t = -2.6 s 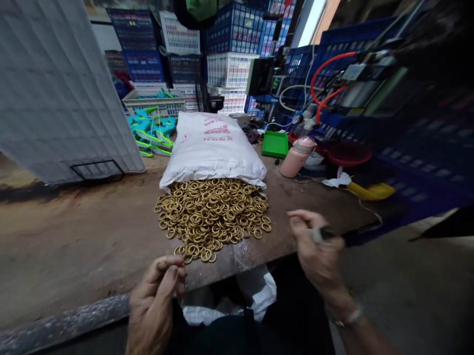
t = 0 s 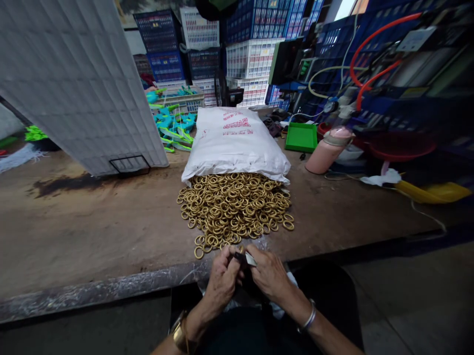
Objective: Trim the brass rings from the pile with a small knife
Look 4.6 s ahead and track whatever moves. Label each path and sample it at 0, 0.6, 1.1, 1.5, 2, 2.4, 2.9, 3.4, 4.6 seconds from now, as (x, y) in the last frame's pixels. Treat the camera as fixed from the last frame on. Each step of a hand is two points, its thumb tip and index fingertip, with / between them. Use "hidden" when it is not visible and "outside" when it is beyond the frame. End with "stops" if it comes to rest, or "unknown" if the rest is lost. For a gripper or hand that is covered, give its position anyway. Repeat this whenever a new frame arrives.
small knife with white-wrapped handle: (247, 258) (263, 244) (251, 263) (297, 227) (293, 227) (260, 251) (251, 253) (249, 249) (289, 229)
brass ring: (241, 252) (248, 260) (242, 260) (245, 270) (237, 280) hidden hidden hidden hidden
brass ring: hidden hidden hidden hidden hidden (247, 249) (237, 252) (236, 252) (239, 268)
left hand: (242, 253)/(240, 261) (246, 264)/(247, 272) (242, 268)/(245, 275) (244, 265)/(249, 276) (241, 259)/(241, 267) (237, 247)/(239, 248) (233, 249)/(234, 262) (236, 255)/(238, 267) (238, 262)/(247, 275)
right hand: (256, 263)/(246, 261) (267, 251)/(259, 249) (258, 266)/(249, 265) (295, 231)/(291, 228) (295, 230)/(293, 230) (256, 250)/(253, 247) (242, 250)/(242, 253) (239, 245)/(243, 256) (289, 234)/(290, 230)

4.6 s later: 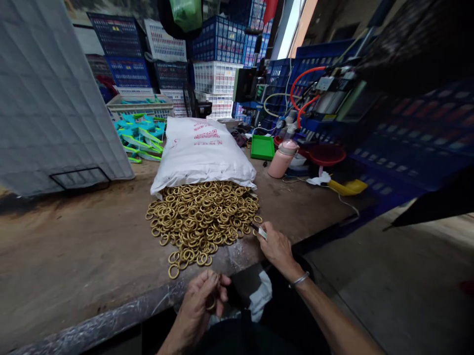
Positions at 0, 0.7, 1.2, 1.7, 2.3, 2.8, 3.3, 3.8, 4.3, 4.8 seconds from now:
small knife with white-wrapped handle: (260, 231) (240, 247) (230, 254) (230, 254) (220, 268) (221, 269) (220, 252) (220, 243) (228, 240) (223, 242)
brass ring: hidden (228, 256) (216, 265) (214, 268) (207, 265) (206, 267) (199, 283) (190, 290) hidden hidden
brass ring: hidden hidden hidden hidden hidden hidden hidden hidden (218, 248) (210, 239)
left hand: (217, 273)/(226, 285) (217, 265)/(216, 262) (217, 268)/(217, 272) (213, 266)/(216, 277) (210, 265)/(212, 276) (211, 272)/(210, 283) (203, 280)/(213, 296) (198, 267)/(202, 273) (207, 240)/(208, 241) (205, 237)/(205, 246)
right hand: (261, 235)/(261, 231) (231, 251)/(234, 255) (218, 258)/(222, 266) (218, 255)/(221, 268) (227, 274)/(217, 274) (228, 276)/(219, 278) (225, 255)/(220, 254) (223, 243)/(220, 245) (220, 238)/(224, 244) (211, 241)/(213, 234)

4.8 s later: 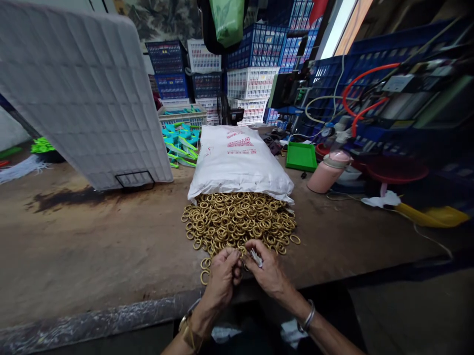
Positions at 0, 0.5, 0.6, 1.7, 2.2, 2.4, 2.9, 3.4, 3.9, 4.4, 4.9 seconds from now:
brass ring: hidden hidden hidden hidden (249, 265) (241, 258) (246, 257) (246, 258) (246, 257) hidden hidden
brass ring: hidden hidden hidden hidden hidden hidden hidden hidden hidden (251, 267) (241, 259)
left hand: (239, 250)/(237, 259) (240, 250)/(240, 259) (240, 250)/(240, 258) (240, 249)/(238, 252) (241, 254)/(237, 254) (242, 254)/(238, 254) (246, 258)/(245, 260) (248, 260)/(247, 267) (246, 256)/(244, 265) (245, 262)/(246, 273) (235, 255)/(236, 265)
right hand: (243, 255)/(245, 248) (245, 251)/(243, 253) (246, 249)/(243, 251) (246, 263)/(236, 250) (252, 253)/(245, 247) (246, 263)/(242, 259) (249, 251)/(252, 262) (247, 251)/(253, 262) (258, 261)/(253, 265) (260, 256)/(256, 260) (243, 254)/(245, 262)

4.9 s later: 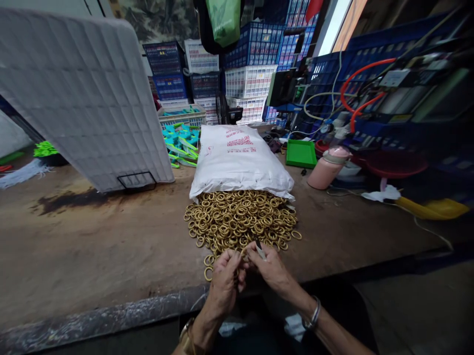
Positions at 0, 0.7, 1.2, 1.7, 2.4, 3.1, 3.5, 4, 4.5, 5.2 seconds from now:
small knife with white-wrapped handle: (260, 250) (259, 254) (261, 256) (255, 268) (271, 261) (252, 261) (265, 275) (265, 281) (269, 282) (254, 277)
brass ring: (244, 254) (246, 256) (247, 259) (247, 264) (264, 313) hidden hidden hidden hidden hidden
brass ring: hidden hidden hidden hidden (252, 263) (254, 273) (255, 280) (250, 288) (254, 287) (251, 311)
left hand: (238, 251)/(239, 260) (246, 260)/(245, 268) (247, 260)/(249, 264) (248, 264)/(247, 271) (266, 314)/(264, 317) (268, 319)/(262, 322) (252, 279)/(248, 275) (253, 294)/(258, 302) (252, 290)/(252, 300) (250, 306)/(254, 321)
right hand: (246, 249)/(248, 257) (248, 251)/(252, 262) (249, 254)/(257, 265) (260, 274)/(253, 275) (272, 263)/(266, 263) (263, 264)/(257, 261) (267, 277)/(262, 275) (254, 280)/(259, 294) (259, 279)/(259, 288) (264, 280)/(256, 277)

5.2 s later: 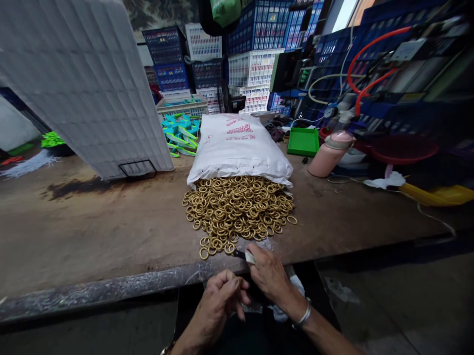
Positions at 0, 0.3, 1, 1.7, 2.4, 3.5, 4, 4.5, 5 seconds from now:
small knife with white-wrapped handle: (247, 256) (230, 252) (255, 241) (254, 242) (246, 255) (237, 240) (249, 245) (249, 244) (241, 254)
brass ring: (238, 282) (226, 281) hidden hidden hidden hidden hidden hidden hidden
brass ring: hidden hidden (240, 247) (241, 244) (238, 247) (216, 267) hidden hidden hidden
left hand: (238, 278)/(241, 292) (225, 273)/(232, 273) (235, 254)/(240, 243) (240, 246)/(243, 253) (239, 248)/(239, 258) (218, 247)/(220, 254) (235, 247)/(235, 253) (235, 247)/(235, 261) (230, 247)/(230, 256)
right hand: (256, 259)/(248, 257) (237, 255)/(231, 241) (244, 245)/(248, 248) (243, 240)/(247, 252) (253, 263)/(243, 260) (243, 244)/(239, 242) (238, 243)/(242, 257) (238, 240)/(241, 251) (248, 262)/(235, 257)

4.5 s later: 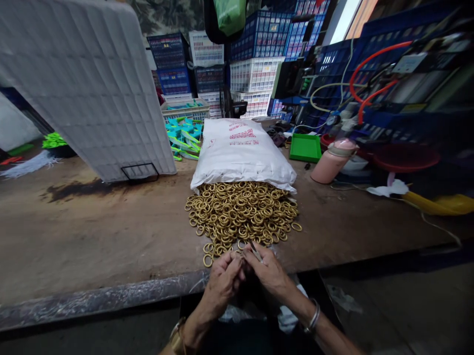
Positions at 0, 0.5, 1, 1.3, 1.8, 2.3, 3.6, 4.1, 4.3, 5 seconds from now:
small knife with white-wrapped handle: (256, 252) (246, 262) (246, 266) (251, 258) (242, 260) (254, 253) (250, 261) (254, 252) (243, 254) (259, 249)
brass ring: (240, 254) (239, 255) (238, 256) (226, 260) (209, 266) hidden hidden hidden hidden hidden
brass ring: hidden hidden hidden (237, 257) (239, 257) (242, 257) (238, 257) (236, 266) (223, 264) hidden
left hand: (242, 256)/(241, 270) (237, 256)/(236, 265) (236, 263)/(237, 275) (225, 260)/(229, 273) (209, 251)/(214, 253) unknown
right hand: (245, 248)/(247, 260) (253, 271)/(240, 265) (255, 270)/(243, 263) (258, 263)/(249, 258) (252, 265)/(243, 256) (247, 253)/(249, 260) (247, 261)/(244, 264) (261, 261)/(253, 255) (253, 258)/(245, 250) (248, 250)/(250, 258)

